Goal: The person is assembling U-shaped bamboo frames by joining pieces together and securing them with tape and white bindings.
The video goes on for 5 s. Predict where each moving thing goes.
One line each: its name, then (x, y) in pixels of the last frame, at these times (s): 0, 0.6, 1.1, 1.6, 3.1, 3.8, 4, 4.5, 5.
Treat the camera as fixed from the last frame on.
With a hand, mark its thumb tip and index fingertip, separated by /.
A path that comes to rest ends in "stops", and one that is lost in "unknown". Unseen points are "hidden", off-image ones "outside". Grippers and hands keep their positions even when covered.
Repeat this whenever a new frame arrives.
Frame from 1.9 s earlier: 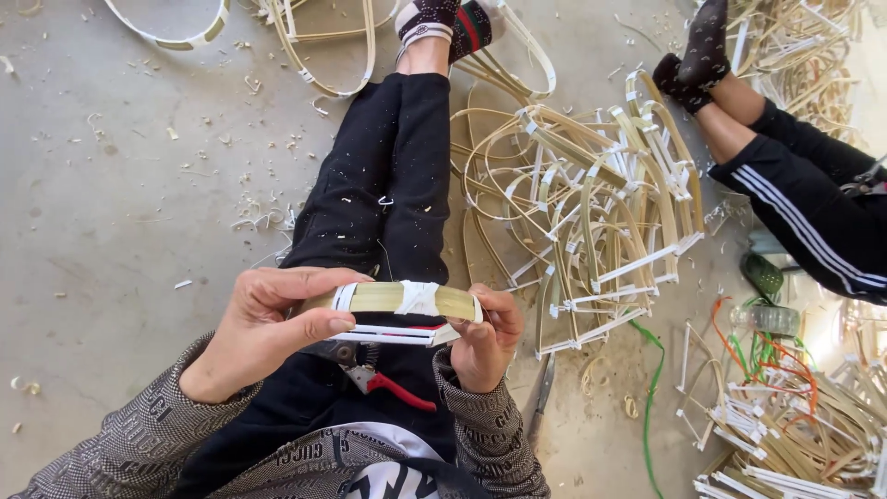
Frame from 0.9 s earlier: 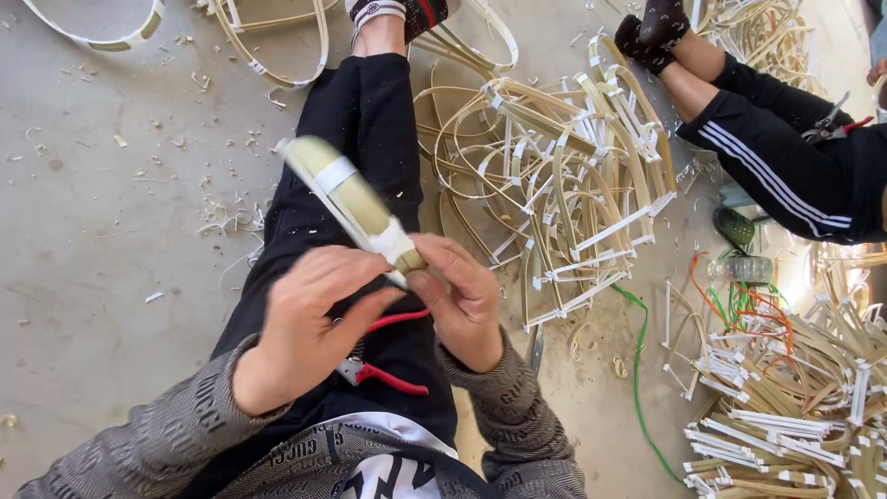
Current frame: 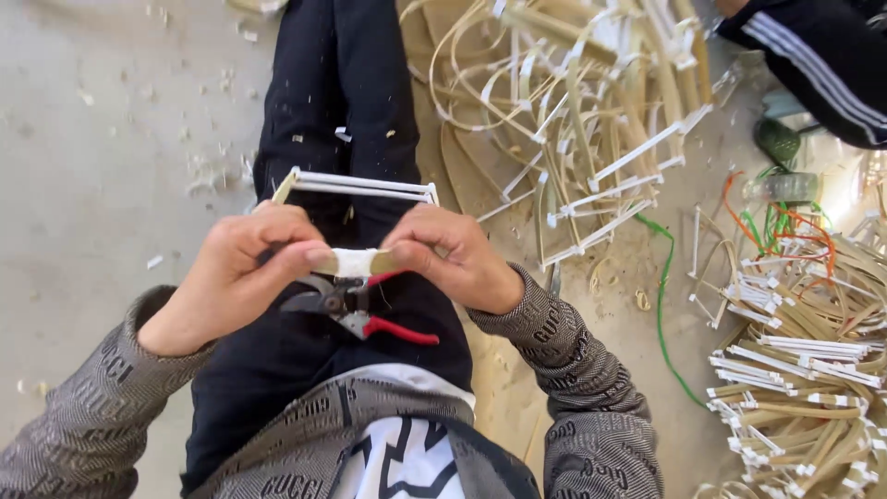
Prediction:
U-shaped bamboo frame with white bindings: (356, 243) (365, 242) (379, 250) (665, 112) (650, 119) stops
U-shaped bamboo frame with two white crossbars: hidden hidden hidden hidden hidden (218, 305) (304, 224) (270, 300) (301, 361)
left hand: (321, 251)/(316, 258) (335, 268)/(332, 226) (340, 276)/(343, 236) (180, 83)/(156, 43) unknown
right hand: (394, 255)/(390, 254) (388, 264)/(392, 223) (390, 278)/(400, 211) (636, 178)/(606, 171) (368, 242)/(363, 205) (348, 299)/(338, 235) (418, 239)/(392, 224) (335, 357)/(331, 355) (362, 277)/(338, 256)

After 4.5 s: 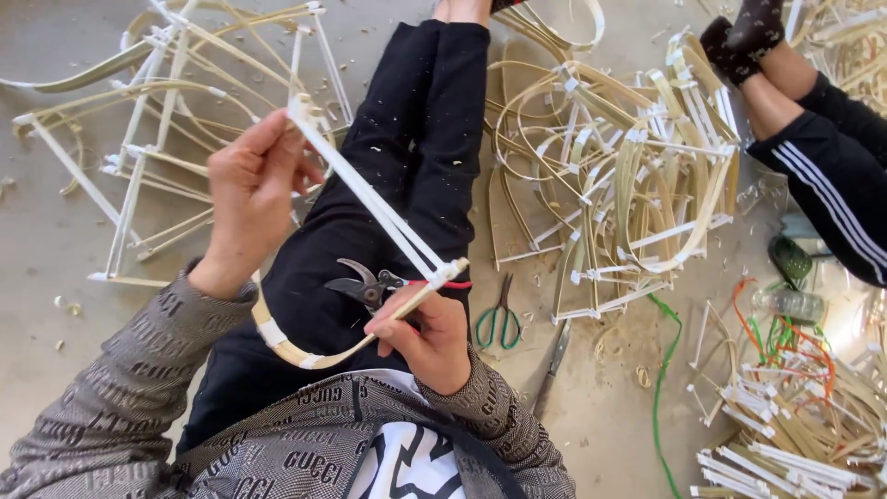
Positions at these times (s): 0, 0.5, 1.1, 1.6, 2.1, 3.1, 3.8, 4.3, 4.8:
U-shaped bamboo frame with two white crossbars: (346, 256) (349, 321) (314, 339) (322, 361) (320, 367) (322, 371) (305, 389) (293, 417) (296, 412)
left hand: (297, 132)/(309, 114) (340, 266)/(376, 235) (414, 260)/(426, 248) (411, 261)/(426, 255) (406, 263)/(422, 260) (416, 272)/(431, 276) (398, 291)/(410, 285) (392, 344)/(391, 330) (372, 328)/(367, 320)
right hand: (383, 322)/(379, 319) (418, 262)/(401, 240) (441, 256)/(444, 234) (464, 256)/(461, 250) (473, 291)/(472, 287) (415, 319)/(408, 293) (412, 312)/(421, 289) (416, 363)/(415, 342) (445, 386)/(429, 358)

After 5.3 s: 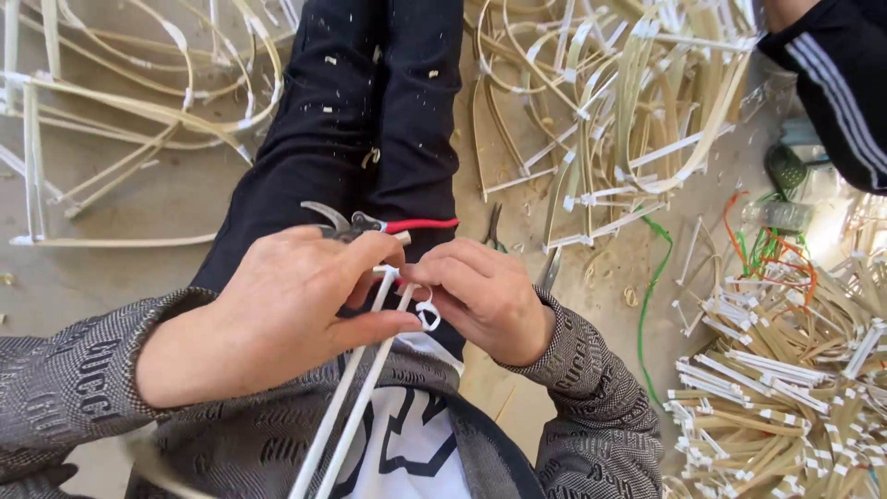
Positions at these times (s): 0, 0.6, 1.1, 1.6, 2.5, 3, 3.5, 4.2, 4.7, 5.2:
U-shaped bamboo frame with two white crossbars: (291, 381) (302, 234) (301, 237) (327, 234) (334, 244) (329, 253) (352, 243) (362, 242) (379, 232) (360, 318)
left hand: (405, 324)/(402, 258) (400, 256)/(416, 240) (391, 231)/(404, 219) (431, 276)/(440, 262) (438, 248)/(446, 156) (447, 261)/(460, 170) (467, 293)/(484, 286) (475, 268)/(486, 201) (443, 197)/(495, 130) (434, 234)/(447, 223)
right hand: (423, 292)/(413, 270) (478, 266)/(490, 267) (466, 272)/(474, 266) (450, 202)/(435, 211) (467, 268)/(482, 248) (468, 250)/(478, 240) (510, 196)/(510, 185) (488, 261)/(489, 255) (512, 243)/(521, 235) (509, 258)/(517, 251)

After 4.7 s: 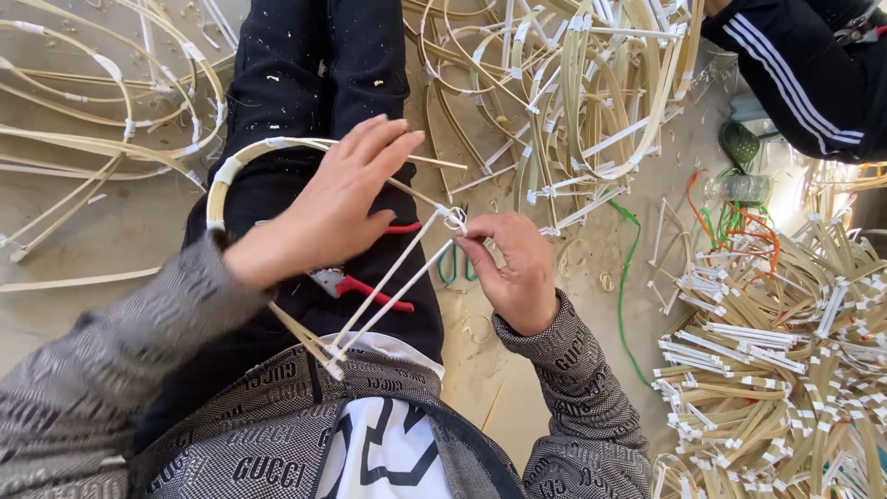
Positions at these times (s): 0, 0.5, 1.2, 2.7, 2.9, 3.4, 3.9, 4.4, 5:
U-shaped bamboo frame with two white crossbars: (330, 249) (324, 335) (311, 341) (297, 343) (293, 337) (301, 353) (293, 360) (275, 376) (267, 372)
left hand: (390, 206)/(422, 136) (385, 243)/(396, 231) (377, 245)/(382, 229) (402, 328)/(374, 235) (412, 302)/(393, 214) (414, 298)/(422, 256) (410, 281)/(412, 282) (410, 340)/(403, 283) (356, 294)/(392, 277)
right hand: (463, 240)/(469, 231) (464, 255)/(468, 248) (426, 250)/(433, 244) (419, 247)/(423, 237) (412, 248)/(418, 237) (427, 224)/(433, 223) (405, 238)/(410, 237) (408, 234)/(420, 237) (399, 338)/(413, 336)

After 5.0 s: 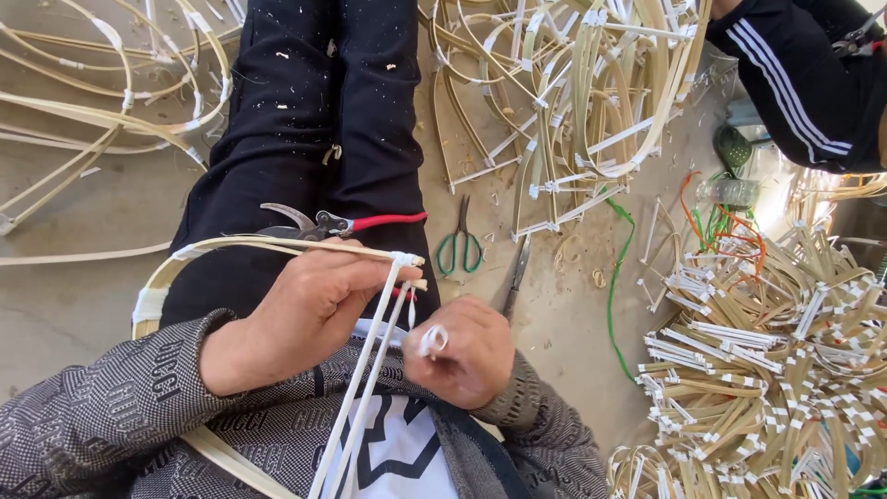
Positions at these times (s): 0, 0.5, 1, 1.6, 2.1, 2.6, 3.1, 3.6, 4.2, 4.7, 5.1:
U-shaped bamboo frame with two white crossbars: (277, 363) (278, 369) (271, 363) (261, 363) (271, 356) (266, 367) (252, 389) (255, 362) (263, 362) (259, 351) (259, 355)
left hand: (370, 287)/(409, 272) (392, 303)/(422, 281) (367, 272)/(395, 256) (378, 250)/(402, 244) (368, 243)/(399, 225) (360, 265)/(388, 240) (368, 304)/(395, 282) (335, 250)/(365, 235) (344, 247)/(374, 226) (324, 225)/(351, 204) (336, 236)/(364, 216)
right hand: (414, 336)/(429, 335) (460, 215)/(462, 220) (444, 233)/(449, 242) (389, 265)/(397, 248) (389, 255)/(384, 231) (406, 304)/(395, 303) (419, 234)/(406, 264) (394, 281)/(385, 302) (388, 245)/(381, 232) (399, 283)/(374, 269) (394, 280)/(391, 267)

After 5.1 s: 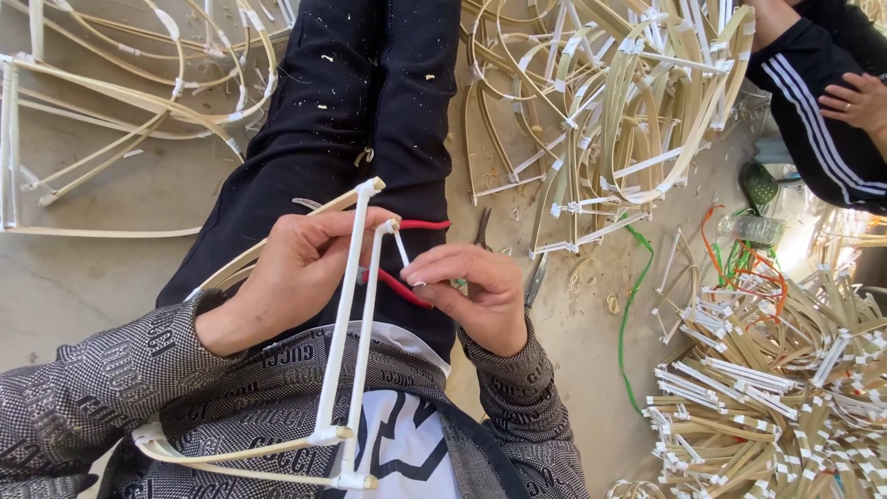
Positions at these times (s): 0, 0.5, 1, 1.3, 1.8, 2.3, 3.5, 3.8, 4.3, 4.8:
U-shaped bamboo frame with two white crossbars: (284, 344) (284, 348) (292, 357) (290, 355) stops
left hand: (367, 237)/(395, 220) (368, 241)/(399, 226) (387, 257)/(413, 243) (384, 254)/(411, 239) (375, 250)/(405, 239) (385, 264)/(411, 253) stops
right hand: (419, 284)/(418, 271) (434, 281)/(434, 262) (469, 269)/(491, 238) (477, 286)/(490, 243) (440, 271)/(430, 250) (439, 286)/(437, 279) (423, 264)/(427, 253) stops

